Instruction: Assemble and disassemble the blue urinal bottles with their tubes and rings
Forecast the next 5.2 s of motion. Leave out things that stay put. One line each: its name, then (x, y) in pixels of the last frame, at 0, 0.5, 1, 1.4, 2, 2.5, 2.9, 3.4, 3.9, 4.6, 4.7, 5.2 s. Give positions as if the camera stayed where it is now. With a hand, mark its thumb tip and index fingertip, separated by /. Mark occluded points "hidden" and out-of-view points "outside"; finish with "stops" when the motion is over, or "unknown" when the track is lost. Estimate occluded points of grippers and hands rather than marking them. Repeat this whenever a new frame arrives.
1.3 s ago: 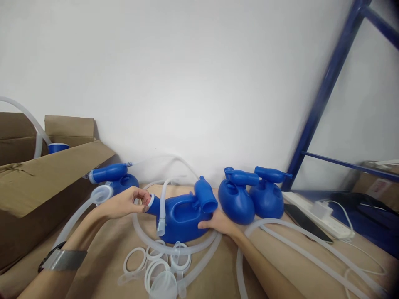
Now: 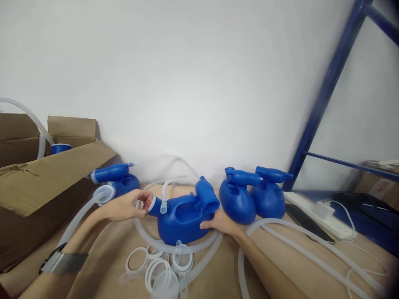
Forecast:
white plastic ring: (152, 203) (152, 205) (151, 208) (150, 211) (150, 212) (152, 216) stops
left hand: (143, 215)/(146, 209) (142, 216)/(143, 212) (143, 219)/(144, 218) (141, 223)/(141, 220) (137, 224)/(140, 223) (152, 218)/(151, 222) (157, 216)/(151, 221) (158, 214)/(148, 220) (158, 213)/(148, 221) (149, 225)/(148, 231) (147, 225)/(147, 231) (145, 224)/(144, 227)
right hand: (198, 225)/(195, 197) (198, 228)/(195, 199) (199, 230)/(196, 197) (199, 230)/(195, 199) (198, 231)/(195, 200) (222, 196)/(221, 187) (148, 232)/(147, 203) (153, 224)/(151, 203) (153, 223)/(150, 203) (154, 222)/(148, 205) (154, 221)/(148, 205) (156, 217)/(148, 204)

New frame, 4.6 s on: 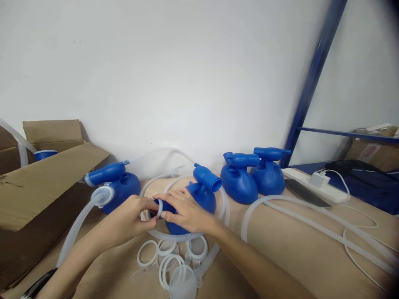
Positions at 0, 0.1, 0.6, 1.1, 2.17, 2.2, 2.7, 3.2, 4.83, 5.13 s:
white plastic ring: (159, 208) (158, 208) (157, 209) (157, 207) (162, 206) (163, 206) (139, 185) (161, 198) hidden (147, 202)
left hand: (154, 218)/(155, 225) (152, 219)/(153, 225) (151, 219)/(149, 221) (146, 221)/(151, 220) (158, 214)/(155, 220) (158, 214)/(156, 219) (140, 190)/(139, 198) (154, 197)/(157, 204) (137, 176)/(134, 201) (146, 182)/(155, 183)
right hand: (159, 215)/(151, 199) (159, 215)/(151, 199) (160, 210)/(150, 198) (161, 204)/(149, 197) (164, 200)/(153, 196) (163, 201)/(153, 196) (159, 205)/(156, 183) (144, 214)/(156, 181) (148, 221)/(146, 178) (149, 224)/(147, 187)

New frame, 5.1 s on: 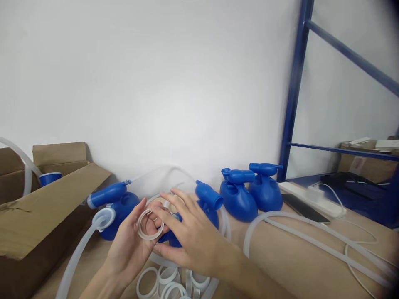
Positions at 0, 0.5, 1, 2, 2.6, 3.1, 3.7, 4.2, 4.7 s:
white plastic ring: (151, 223) (148, 227) (146, 230) hidden (144, 228) (142, 225) (146, 223) (144, 224) hidden
translucent tube with cap: (165, 261) (165, 261) (165, 261) (184, 263) stops
right hand: (153, 246)/(151, 208) (151, 248)/(151, 207) (152, 245)/(150, 208) (176, 211)/(170, 208) (174, 216)/(170, 210) (174, 219)/(170, 214) (173, 219)/(169, 213) (173, 219)/(169, 214) (197, 179)/(192, 175)

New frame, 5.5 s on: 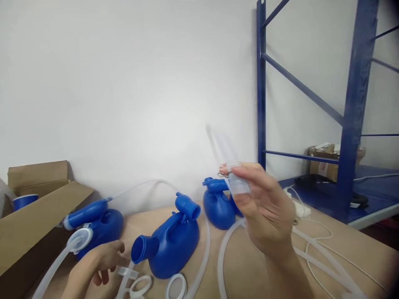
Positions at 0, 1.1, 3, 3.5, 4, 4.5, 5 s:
translucent tube with cap: (231, 166) (147, 213) (243, 217) stops
left hand: (128, 263)/(123, 255) (127, 212)/(130, 210) (198, 290)/(225, 268) outside outside/(143, 298) (113, 246)/(115, 239) unknown
right hand: (233, 187)/(232, 170) (134, 224)/(147, 190) unknown

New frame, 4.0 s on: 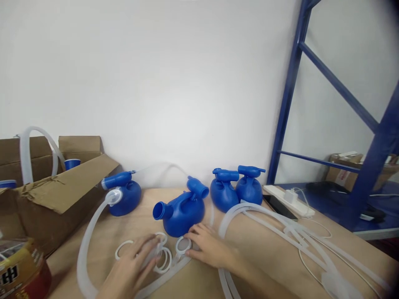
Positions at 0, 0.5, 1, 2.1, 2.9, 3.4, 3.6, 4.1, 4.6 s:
blue urinal bottle: (125, 198) (125, 198) (125, 198) (128, 198) (129, 199) (128, 201) (128, 201) (134, 199) (134, 198)
translucent tube with cap: (85, 241) (85, 241) hidden (75, 233) (71, 234) (79, 211) (78, 217) (74, 232) (71, 250)
white plastic ring: hidden hidden hidden hidden hidden (104, 203) (104, 203) (114, 202) (116, 201)
left hand: (153, 260)/(160, 245) (139, 206)/(139, 202) unknown
right hand: (185, 255)/(182, 240) (180, 261)/(182, 255) (179, 268)/(170, 250) (177, 275)/(171, 251) (115, 216)/(123, 193) (110, 213)/(117, 193) (110, 214)/(118, 192) (115, 213)/(125, 191) (117, 212)/(126, 190)

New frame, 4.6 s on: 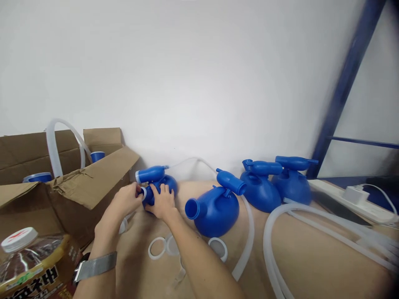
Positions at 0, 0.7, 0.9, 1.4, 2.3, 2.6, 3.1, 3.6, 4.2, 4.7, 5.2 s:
blue urinal bottle: (160, 191) (160, 191) (161, 191) (162, 189) (157, 210) (157, 211) (160, 212) (162, 213) stops
white plastic ring: (142, 194) (137, 184) (138, 197) (153, 208) (179, 228) (179, 228) (179, 228) (179, 228) hidden hidden hidden
clear plastic lid: (138, 176) (138, 176) (138, 176) (138, 176) (132, 184) (132, 187) (131, 198) (130, 221) (169, 279) stops
white plastic ring: hidden hidden hidden hidden hidden hidden (132, 178) (132, 178) (132, 179) (134, 184) (156, 208)
left hand: (143, 192)/(140, 192) (145, 187)/(136, 195) (146, 201)/(137, 203) (172, 227)/(172, 225) (141, 175)/(141, 180) (138, 177)/(137, 181) (131, 187)/(126, 189) (130, 207)/(131, 206) (151, 185)/(146, 192) (139, 178)/(134, 188) unknown
right hand: (145, 206)/(151, 183) (146, 204)/(153, 183) (148, 203)/(154, 182) (153, 196)/(155, 187) (143, 197)/(144, 174) (142, 197)/(145, 178) (144, 194)/(146, 176) (137, 190)/(146, 175) (146, 190)/(147, 174) (144, 196)/(144, 178) (145, 191)/(144, 175)

